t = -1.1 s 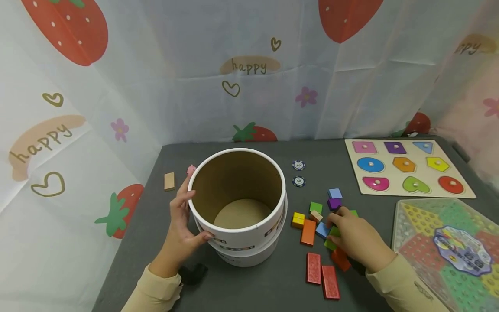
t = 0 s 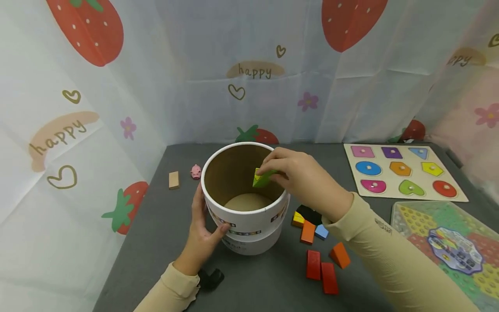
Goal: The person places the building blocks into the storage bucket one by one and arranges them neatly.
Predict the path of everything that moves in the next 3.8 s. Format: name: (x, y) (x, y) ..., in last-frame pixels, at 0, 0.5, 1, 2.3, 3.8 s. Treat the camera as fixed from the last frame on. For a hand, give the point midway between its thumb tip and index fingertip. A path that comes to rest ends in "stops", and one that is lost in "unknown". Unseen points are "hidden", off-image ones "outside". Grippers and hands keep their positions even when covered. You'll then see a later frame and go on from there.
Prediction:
green triangular block: (263, 178) (253, 199) stops
red rectangular block: (329, 278) (329, 278) (329, 278) (329, 278) (259, 173)
left hand: (214, 201) (217, 193) (215, 179) stops
right hand: (261, 177) (289, 181) (298, 262) (264, 177) (259, 179)

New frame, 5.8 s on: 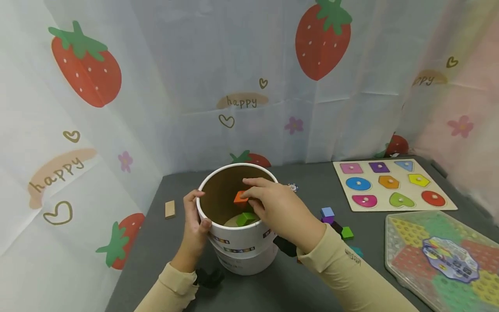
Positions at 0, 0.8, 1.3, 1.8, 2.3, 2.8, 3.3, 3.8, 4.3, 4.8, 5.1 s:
yellow cube block: (291, 238) (291, 238) (289, 228) (259, 182) (224, 222) stops
orange rectangular block: (297, 249) (297, 249) (297, 249) (297, 249) (297, 249) (296, 249) (297, 207) (253, 186) hidden hidden hidden
light blue cube block: (315, 249) (315, 249) (315, 249) (315, 249) (315, 249) (315, 249) (315, 249) (315, 249) (315, 249) (316, 253) (308, 228)
right hand: (244, 196) (286, 239) (283, 221) (256, 189) (275, 183) (286, 248) (288, 203) (253, 191) (280, 190) (304, 250) (295, 224)

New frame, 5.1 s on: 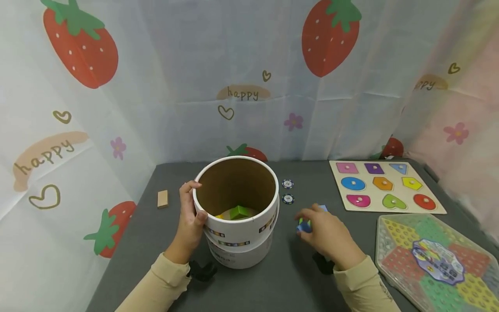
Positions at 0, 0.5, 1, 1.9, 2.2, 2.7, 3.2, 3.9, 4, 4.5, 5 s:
light blue cube block: (304, 225) (257, 185) hidden hidden hidden hidden hidden hidden hidden hidden hidden
small plain wooden block: hidden hidden hidden (283, 170) (243, 192) hidden hidden hidden hidden hidden hidden
green cube block: (304, 224) (304, 224) (304, 224) (304, 224) (304, 224) (304, 224) (300, 222) (234, 207) hidden hidden hidden
light blue cube block: (323, 208) (323, 208) (323, 208) (323, 208) (323, 208) (323, 208) (323, 208) (319, 208) (318, 208) (316, 208) (309, 187)
right hand: (290, 221) (253, 188) (280, 192) (275, 171) (240, 186) (289, 188) (291, 216) (257, 172) (276, 168) (305, 209) (296, 189)

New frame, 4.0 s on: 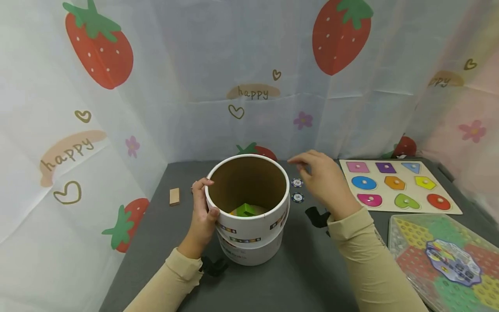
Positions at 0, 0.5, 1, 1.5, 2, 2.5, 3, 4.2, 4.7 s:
light blue cube block: (329, 207) (326, 207) (319, 185) (256, 184) hidden hidden hidden hidden hidden
teal block: hidden hidden hidden (362, 247) (358, 251) (353, 254) (353, 261) (279, 181) hidden
right hand: (286, 166) (314, 208) (305, 187) (253, 186) (280, 180) (331, 247) (332, 256) (275, 189) (277, 171)

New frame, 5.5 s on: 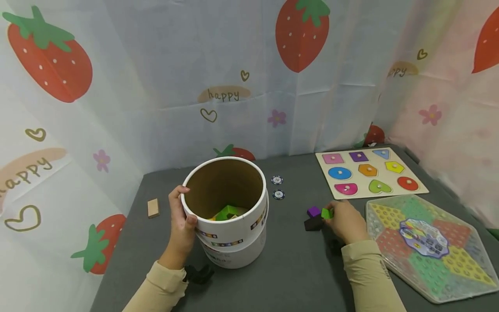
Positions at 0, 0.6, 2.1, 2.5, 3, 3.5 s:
green cube block: (327, 213) (241, 185) hidden hidden hidden hidden
black rectangular block: (313, 224) hidden (293, 185) (247, 167) hidden hidden
right hand: (316, 211) (237, 186) (280, 188) (236, 172) (262, 162) (297, 209)

